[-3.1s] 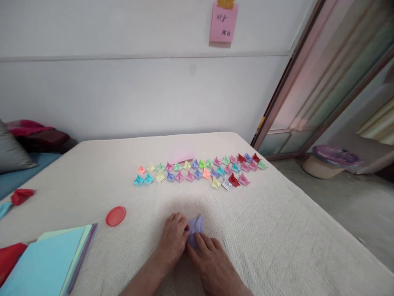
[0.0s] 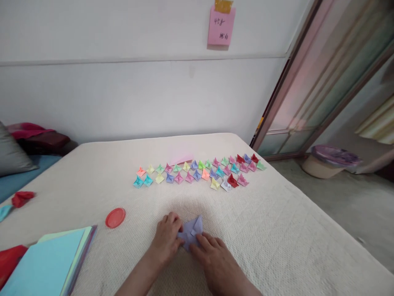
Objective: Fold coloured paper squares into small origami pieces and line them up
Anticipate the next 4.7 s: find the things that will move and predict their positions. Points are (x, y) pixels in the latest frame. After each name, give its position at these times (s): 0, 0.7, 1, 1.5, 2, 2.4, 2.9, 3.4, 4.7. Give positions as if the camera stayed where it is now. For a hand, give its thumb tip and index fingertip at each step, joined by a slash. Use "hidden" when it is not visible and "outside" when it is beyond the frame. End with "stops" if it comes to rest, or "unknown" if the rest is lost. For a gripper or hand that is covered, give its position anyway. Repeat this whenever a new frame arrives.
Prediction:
left hand: (179, 237)/(183, 233) (182, 232)/(186, 234) (184, 231)/(187, 234) (183, 231)/(187, 233) (183, 232)/(186, 230) (182, 232)/(184, 226) (183, 233)/(185, 226) (175, 232)/(174, 217) (180, 237)/(180, 222)
right hand: (201, 259)/(189, 247) (200, 262)/(189, 251) (199, 265)/(190, 253) (200, 264)/(187, 245) (196, 264)/(188, 247) stops

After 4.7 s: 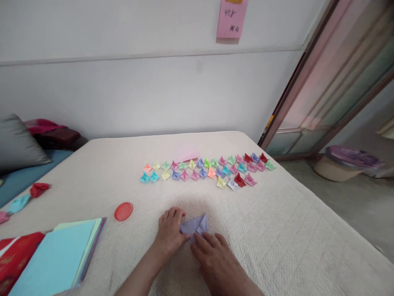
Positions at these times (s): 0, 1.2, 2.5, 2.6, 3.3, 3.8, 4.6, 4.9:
lavender origami paper: (196, 227) (196, 228) (200, 234) (200, 234) (193, 233) (193, 234) (200, 225) (201, 224)
left hand: (185, 233)/(185, 218) (191, 235)/(195, 223) (199, 242)/(203, 224) (198, 242)/(203, 226) (197, 238)/(199, 231) (194, 239)/(193, 211) (199, 237)/(187, 213) (202, 238)/(200, 227)
right hand: (198, 262)/(190, 245) (210, 237)/(199, 225) (209, 229)/(207, 226) (209, 229)/(207, 226) (200, 237)/(197, 231) (201, 234)/(196, 236) (209, 225)/(209, 236) (209, 223)/(209, 233)

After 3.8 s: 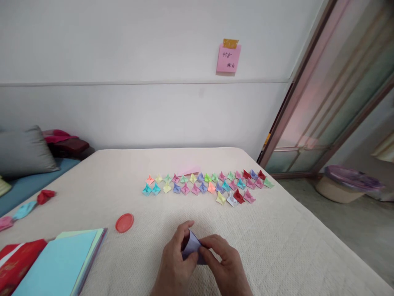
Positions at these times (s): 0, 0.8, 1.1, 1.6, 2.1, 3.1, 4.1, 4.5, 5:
lavender origami paper: (193, 247) (200, 238) (201, 236) (202, 236) (203, 238) (203, 237) (202, 236) (202, 240) (203, 241)
left hand: (194, 252)/(194, 224) (199, 248)/(188, 225) (202, 249)/(200, 239) (197, 245)/(201, 236) (196, 248)/(201, 240) (194, 245)/(195, 245) (191, 240)/(183, 243) (191, 247)/(188, 221) (191, 245)/(194, 230)
right hand: (201, 247)/(196, 249) (208, 237)/(209, 249) (209, 236)/(208, 246) (209, 235)/(208, 246) (209, 241)/(207, 239) (209, 238)/(207, 236) (208, 240)/(206, 232) (208, 241)/(206, 238) (208, 240)/(206, 237)

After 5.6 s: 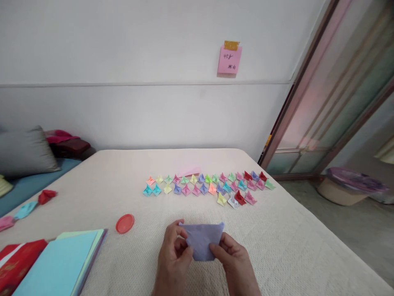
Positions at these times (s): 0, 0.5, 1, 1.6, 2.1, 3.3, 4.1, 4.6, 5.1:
lavender origami paper: (203, 240) (204, 235) (195, 231) (203, 244) (203, 243) (194, 245) (195, 246) (199, 242) (199, 242)
left hand: (193, 245)/(187, 237) (194, 238)/(193, 239) (191, 237)/(193, 239) (199, 241)/(206, 244) (198, 240)/(205, 242) (201, 248)/(200, 253) (201, 249)/(201, 256) (192, 235)/(195, 252) (195, 241)/(198, 251)
right hand: (208, 243)/(207, 239) (209, 245)/(205, 232) (201, 264)/(194, 245) (210, 242)/(207, 238) (209, 241)/(210, 242) (207, 249)/(206, 234) (207, 249)/(206, 244) (206, 243)/(210, 249) (207, 243)/(211, 249)

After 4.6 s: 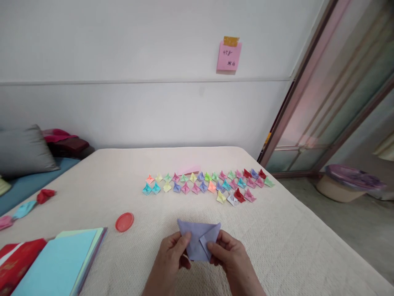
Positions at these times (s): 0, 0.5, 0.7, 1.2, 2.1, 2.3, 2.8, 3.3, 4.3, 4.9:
left hand: (191, 233)/(195, 250) (195, 238)/(198, 248) (196, 239)/(198, 245) (201, 243)/(208, 250) (196, 240)/(199, 246) (196, 240)/(198, 247) (196, 240)/(199, 246) (198, 243)/(200, 249) (194, 243)/(194, 248) (201, 244)/(200, 251)
right hand: (206, 241)/(209, 246) (206, 241)/(210, 246) (205, 242)/(207, 245) (204, 249)/(203, 248) (206, 243)/(207, 243) (206, 243)/(207, 244) (206, 244)/(208, 245) (202, 249)/(204, 245) (214, 279)/(200, 255) (203, 245)/(205, 255)

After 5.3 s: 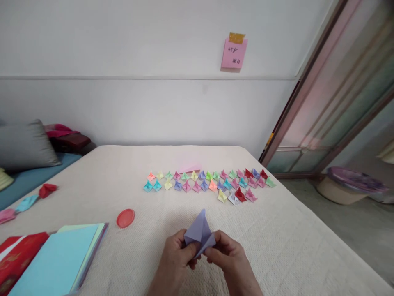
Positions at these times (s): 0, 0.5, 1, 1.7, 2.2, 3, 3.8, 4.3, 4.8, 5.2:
lavender origami paper: (200, 234) (202, 235) (201, 236) (204, 234) (205, 232) stops
left hand: (202, 240)/(201, 245) (203, 241)/(201, 244) (204, 241)/(201, 245) (207, 250)/(205, 235) (207, 250)/(206, 235) (203, 245)/(198, 226) (201, 244)/(196, 228) (200, 244)/(195, 228) (193, 230)/(197, 231) (186, 227)/(197, 232)
right hand: (205, 249)/(208, 249) (209, 247)/(215, 253) (206, 261)/(207, 253) (208, 240)/(214, 248) (209, 236)/(216, 245) (214, 235)/(219, 246) (213, 236)/(221, 237) (212, 238)/(214, 233) stops

